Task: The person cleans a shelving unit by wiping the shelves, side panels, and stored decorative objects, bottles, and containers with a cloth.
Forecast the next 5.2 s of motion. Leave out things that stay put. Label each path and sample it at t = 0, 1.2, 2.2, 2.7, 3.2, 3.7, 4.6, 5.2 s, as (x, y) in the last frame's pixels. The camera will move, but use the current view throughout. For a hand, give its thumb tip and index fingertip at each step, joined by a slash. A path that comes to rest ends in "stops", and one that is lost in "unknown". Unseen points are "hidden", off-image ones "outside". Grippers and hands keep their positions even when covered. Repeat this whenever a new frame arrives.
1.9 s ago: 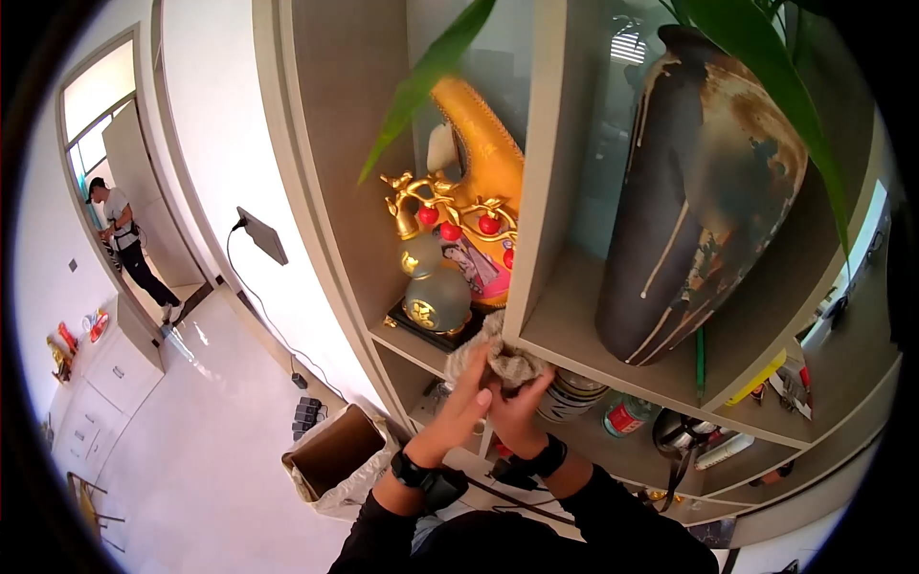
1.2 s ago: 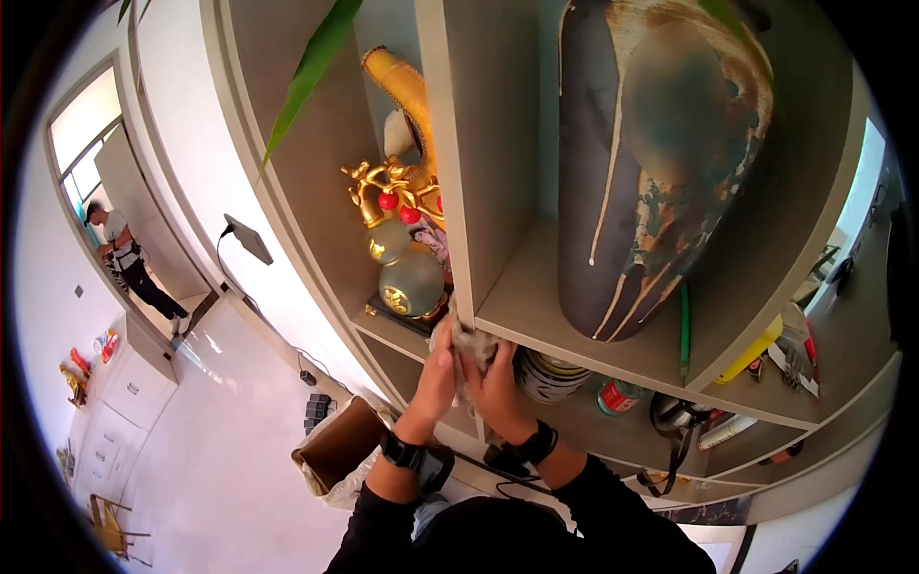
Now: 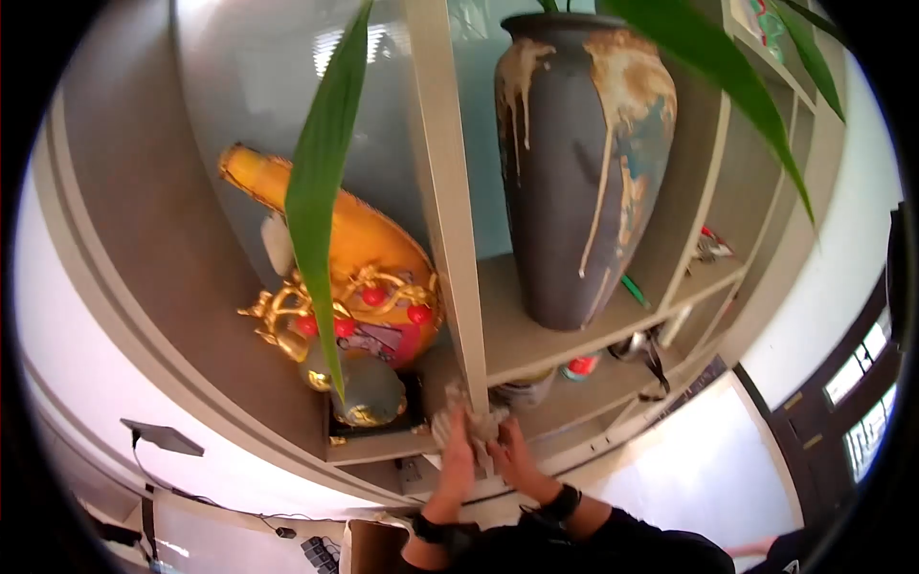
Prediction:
gray-beige striped cloth: (472, 425) (483, 437) (586, 409) (635, 383) (642, 375) (590, 398) (555, 418) (505, 462)
left hand: (465, 433)/(460, 402) (440, 479)/(449, 457) (571, 457)/(568, 419) (617, 434)/(619, 395) (638, 421)/(636, 388) (596, 442)/(589, 416) (549, 460)/(549, 430) (484, 508)/(485, 491)
right hand: (487, 444)/(496, 420) (500, 429)/(502, 414) (601, 408)/(611, 390) (646, 386)/(655, 369) (654, 382)/(659, 372) (605, 402)/(605, 387) (581, 419)/(591, 397) (540, 445)/(537, 433)

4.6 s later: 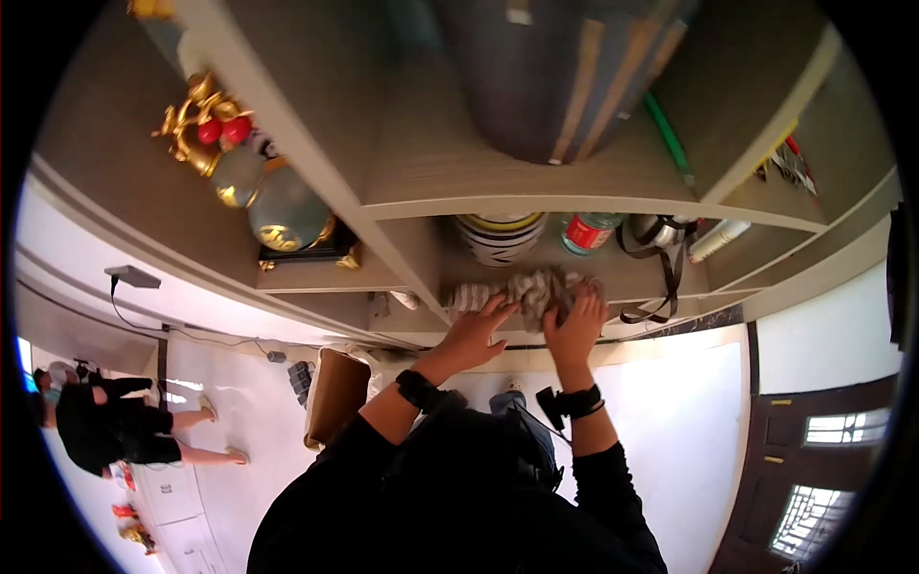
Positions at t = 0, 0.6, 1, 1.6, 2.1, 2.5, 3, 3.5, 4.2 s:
gray-beige striped cloth: (530, 293) (451, 328) (333, 276) (353, 225) (368, 246) (377, 300) (347, 317) (321, 320) (296, 300)
left hand: (506, 345)/(518, 306) (411, 379)/(419, 358) (297, 373)/(260, 303) (332, 305)/(341, 230) (360, 331)/(353, 265) (338, 379)/(336, 320) (337, 379)/(324, 341) (302, 374)/(284, 340) (321, 321)/(295, 286)
right hand: (561, 307)/(583, 284) (501, 321)/(500, 305) (459, 276)/(470, 247) (399, 280)/(413, 208) (409, 295)/(435, 224) (394, 324)/(421, 275) (383, 319)/(367, 284) (372, 326)/(357, 295) (318, 322)/(303, 299)

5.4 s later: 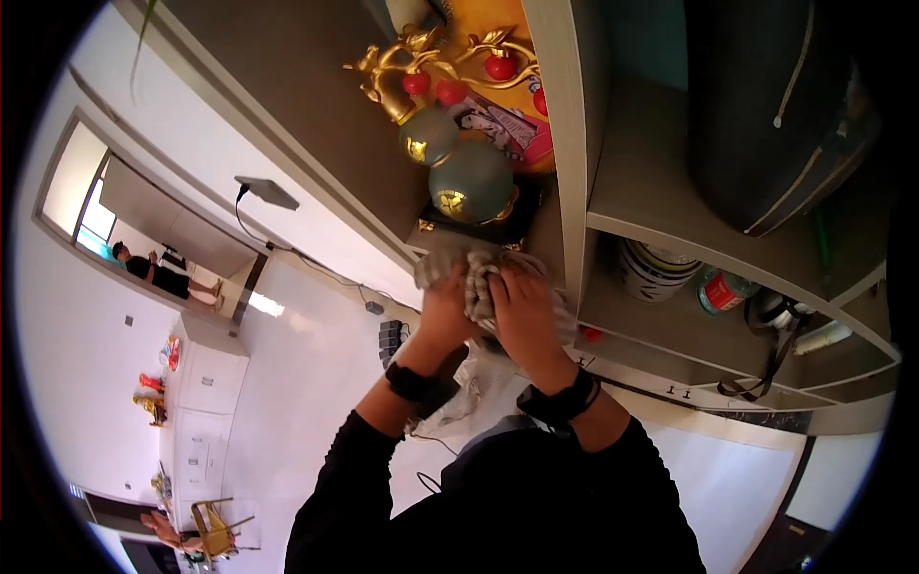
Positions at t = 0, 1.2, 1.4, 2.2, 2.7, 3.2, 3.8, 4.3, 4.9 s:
gray-beige striped cloth: (484, 284) (457, 249) (442, 244) (466, 248) (482, 258) (456, 255) (430, 238) (432, 240) (439, 243)
left hand: (477, 298)/(479, 266) (448, 261)/(444, 227) (448, 263)/(439, 228) (449, 258)/(444, 232) (476, 269)/(474, 246) (432, 256)/(425, 235) (444, 272)/(438, 245) (448, 269)/(447, 252) (446, 272)/(446, 257)
right hand: (496, 302)/(494, 276) (479, 266)/(475, 234) (455, 260)/(445, 229) (508, 266)/(514, 239) (502, 276)/(500, 242) (488, 283)/(485, 248) (417, 260)/(415, 221) (417, 248)/(416, 210) (426, 259)/(428, 221)

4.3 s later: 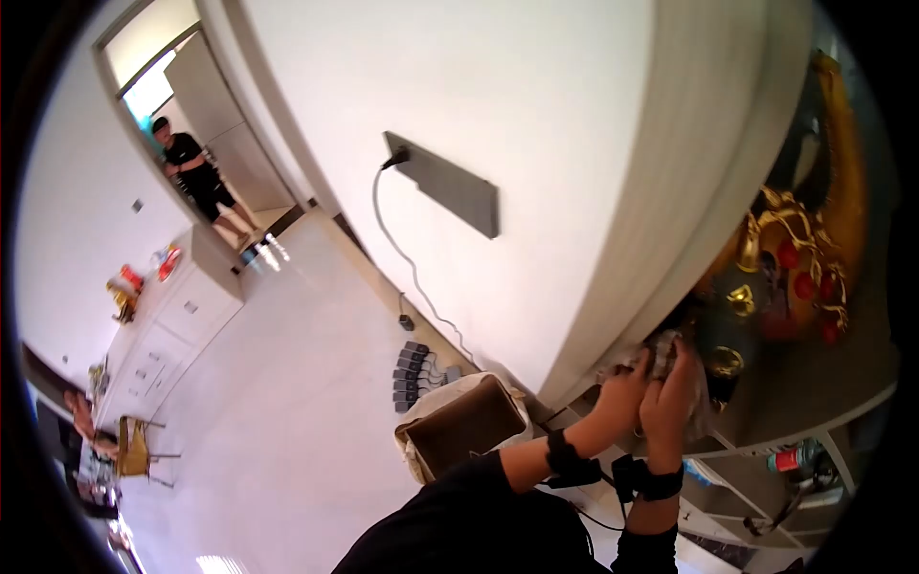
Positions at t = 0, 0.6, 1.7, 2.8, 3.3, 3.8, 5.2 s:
gray-beige striped cloth: (659, 367) (658, 370) (669, 379) (698, 413) (793, 432) (773, 433) (826, 449)
left hand: (647, 394)/(650, 376) (640, 394)/(641, 377) (648, 392)/(662, 354) (670, 424)/(695, 397) (787, 454)/(800, 405) (779, 437)/(791, 399) (809, 469)/(832, 449)
right hand: (659, 378)/(676, 340) (657, 389)/(677, 354) (669, 404)/(692, 377) (696, 457)/(706, 439) (785, 458)/(803, 434) (750, 461)/(768, 432) unknown

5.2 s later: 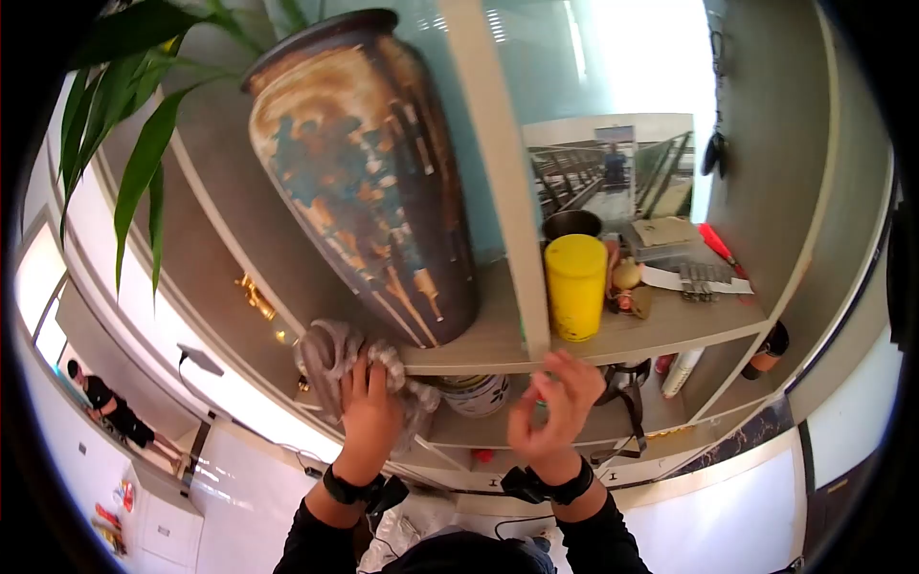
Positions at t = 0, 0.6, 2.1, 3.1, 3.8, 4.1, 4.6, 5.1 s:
gray-beige striped cloth: (366, 370) (476, 369) (382, 370) (609, 509) (734, 448) (795, 421) (858, 287) (835, 282)
left hand: (383, 395)/(382, 364) (486, 396)/(503, 367) (395, 398)/(393, 372) (598, 499)/(596, 485) (700, 459)/(709, 448) (789, 427)/(796, 418) (857, 310)/(853, 274) (855, 313)/(823, 269)
right hand: (533, 395)/(530, 373) (604, 361)/(605, 348) (501, 349)/(521, 358) (597, 532)/(625, 475) (758, 451)/(764, 438) (814, 428)/(815, 416) (871, 276)/(867, 268) (833, 278)/(829, 242)

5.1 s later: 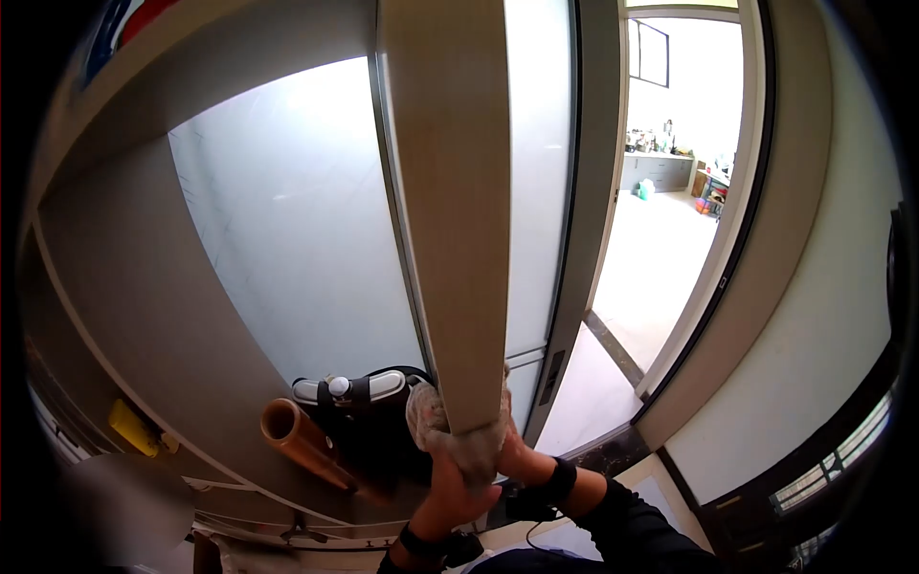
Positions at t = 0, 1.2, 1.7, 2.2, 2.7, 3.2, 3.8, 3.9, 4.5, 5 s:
gray-beige striped cloth: (462, 438) (470, 435) (466, 427) (477, 445) (473, 472) (467, 473) (475, 487) (478, 491) (481, 502) (414, 532)
left hand: (500, 487)/(435, 419) (474, 452)/(407, 462) (498, 473)/(405, 441) (469, 472)/(451, 418) (483, 487)/(461, 464) (473, 494)/(455, 470) (470, 499)/(461, 484) (473, 504)/(463, 491) (477, 518)/(469, 511) (403, 548)/(400, 537)
right hand: (466, 428)/(476, 371) (505, 457)/(480, 419) (493, 428)/(475, 382) (522, 465)/(486, 390) (495, 494)/(492, 461) (497, 488)/(490, 456) (501, 495)/(499, 478) (504, 499)/(501, 484) (503, 509)/(500, 492) (438, 545)/(439, 535)

